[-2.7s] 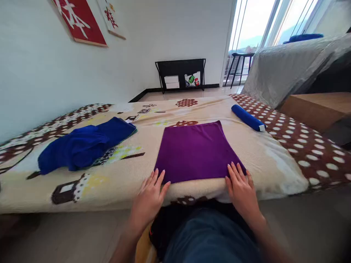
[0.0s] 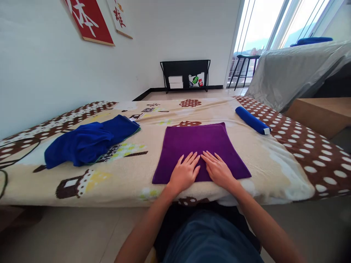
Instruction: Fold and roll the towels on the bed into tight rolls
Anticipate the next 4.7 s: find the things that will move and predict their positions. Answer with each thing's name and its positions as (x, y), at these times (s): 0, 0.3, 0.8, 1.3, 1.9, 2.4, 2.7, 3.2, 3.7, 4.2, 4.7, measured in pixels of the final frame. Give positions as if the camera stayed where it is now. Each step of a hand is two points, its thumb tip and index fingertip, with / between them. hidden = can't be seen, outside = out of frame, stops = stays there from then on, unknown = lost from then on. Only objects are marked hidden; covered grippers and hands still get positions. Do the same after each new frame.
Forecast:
left hand: (200, 167)/(202, 156) (170, 187)/(174, 170) (155, 183)/(164, 176) (145, 191)/(161, 185) (155, 179)/(157, 175) (164, 180)/(164, 179) (179, 181)/(180, 176) (195, 174)/(193, 170) (160, 176)/(161, 171) (153, 182)/(159, 181) (153, 182)/(157, 179)
right hand: (207, 165)/(199, 156) (228, 179)/(222, 164) (249, 178)/(239, 171) (255, 183)/(245, 176) (248, 170)/(246, 169) (238, 173)/(234, 172) (216, 180)/(213, 174) (206, 173)/(202, 170) (241, 169)/(241, 163) (250, 174)/(245, 172) (252, 179)/(246, 171)

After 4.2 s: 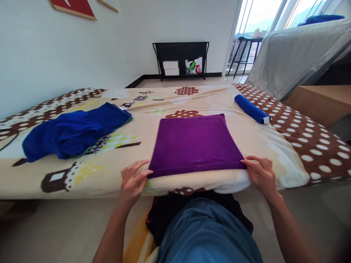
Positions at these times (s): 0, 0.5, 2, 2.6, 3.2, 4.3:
left hand: (145, 174)/(152, 173) (146, 175)/(151, 171) (193, 165)/(196, 161) (172, 161)/(173, 158) (172, 165)/(172, 154) (189, 165)/(192, 156)
right hand: (247, 164)/(241, 162) (249, 169)/(243, 161) (203, 163)/(201, 162) (218, 158)/(215, 155) (223, 161)/(219, 152) (204, 160)/(201, 152)

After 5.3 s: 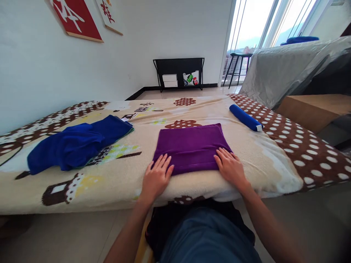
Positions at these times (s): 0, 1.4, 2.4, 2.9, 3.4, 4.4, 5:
left hand: (173, 168)/(173, 157) (142, 185)/(153, 179) (186, 182)/(194, 172) (169, 172)/(170, 164) (167, 169)/(168, 159) (186, 167)/(186, 159) (166, 166)/(165, 163)
right hand: (216, 158)/(215, 151) (247, 172)/(242, 167) (206, 176)/(200, 171) (218, 164)/(215, 158) (222, 159)/(220, 152) (206, 161)/(204, 155) (217, 156)/(217, 152)

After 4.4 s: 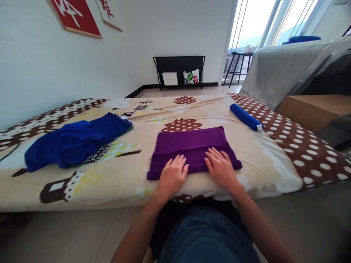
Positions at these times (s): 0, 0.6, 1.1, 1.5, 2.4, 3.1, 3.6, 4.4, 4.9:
left hand: (186, 166)/(187, 158) (167, 165)/(165, 161) (163, 162)/(162, 158) (186, 158)/(186, 152) (151, 180)/(159, 171) (150, 174)/(157, 166) (177, 167)/(179, 160) (161, 159)/(162, 155) (168, 156)/(169, 151)
right hand: (206, 160)/(204, 154) (218, 155)/(217, 151) (216, 150)/(217, 146) (196, 155)/(195, 150) (236, 170)/(229, 163) (236, 163)/(230, 160) (210, 162)/(209, 154) (220, 149)/(221, 146) (216, 147)/(216, 141)

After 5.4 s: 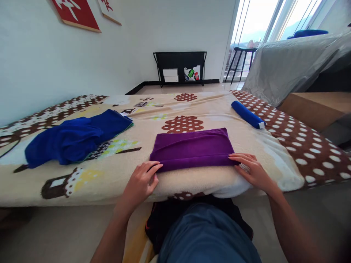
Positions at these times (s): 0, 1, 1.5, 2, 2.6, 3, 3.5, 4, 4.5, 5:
left hand: (155, 175)/(164, 166) (194, 162)/(195, 156) (153, 152)/(155, 151) (161, 144)/(157, 144) (157, 139)/(155, 137) (151, 138)/(152, 135) (154, 143)/(156, 138) (157, 172)/(165, 162) (169, 153)/(176, 147) (183, 159)/(184, 148)
right hand: (237, 166)/(229, 159) (197, 162)/(192, 155) (224, 142)/(222, 141) (220, 140)/(223, 138) (221, 134)/(225, 135) (223, 133)/(222, 134) (226, 138)/(223, 135) (231, 162)/(223, 156) (217, 149)/(209, 143) (208, 157)/(202, 147)

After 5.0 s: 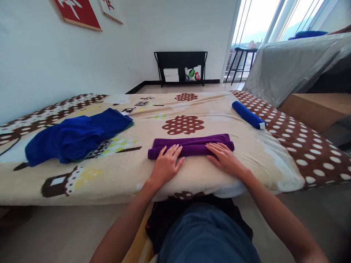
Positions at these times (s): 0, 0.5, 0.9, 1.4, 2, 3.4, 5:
purple towel: (191, 147) (191, 145) (191, 145) (192, 144) (191, 136) (215, 91) (238, 112)
left hand: (184, 158)/(185, 148) (162, 146)/(163, 143) (184, 143)/(183, 140) (160, 158)/(165, 149) (187, 143)/(189, 133) (209, 171)/(205, 161) unknown
right hand: (209, 156)/(203, 146) (216, 141)/(215, 140) (199, 141)/(199, 139) (229, 151)/(224, 142) (197, 141)/(192, 131) outside/(222, 26) (249, 125)/(245, 120)

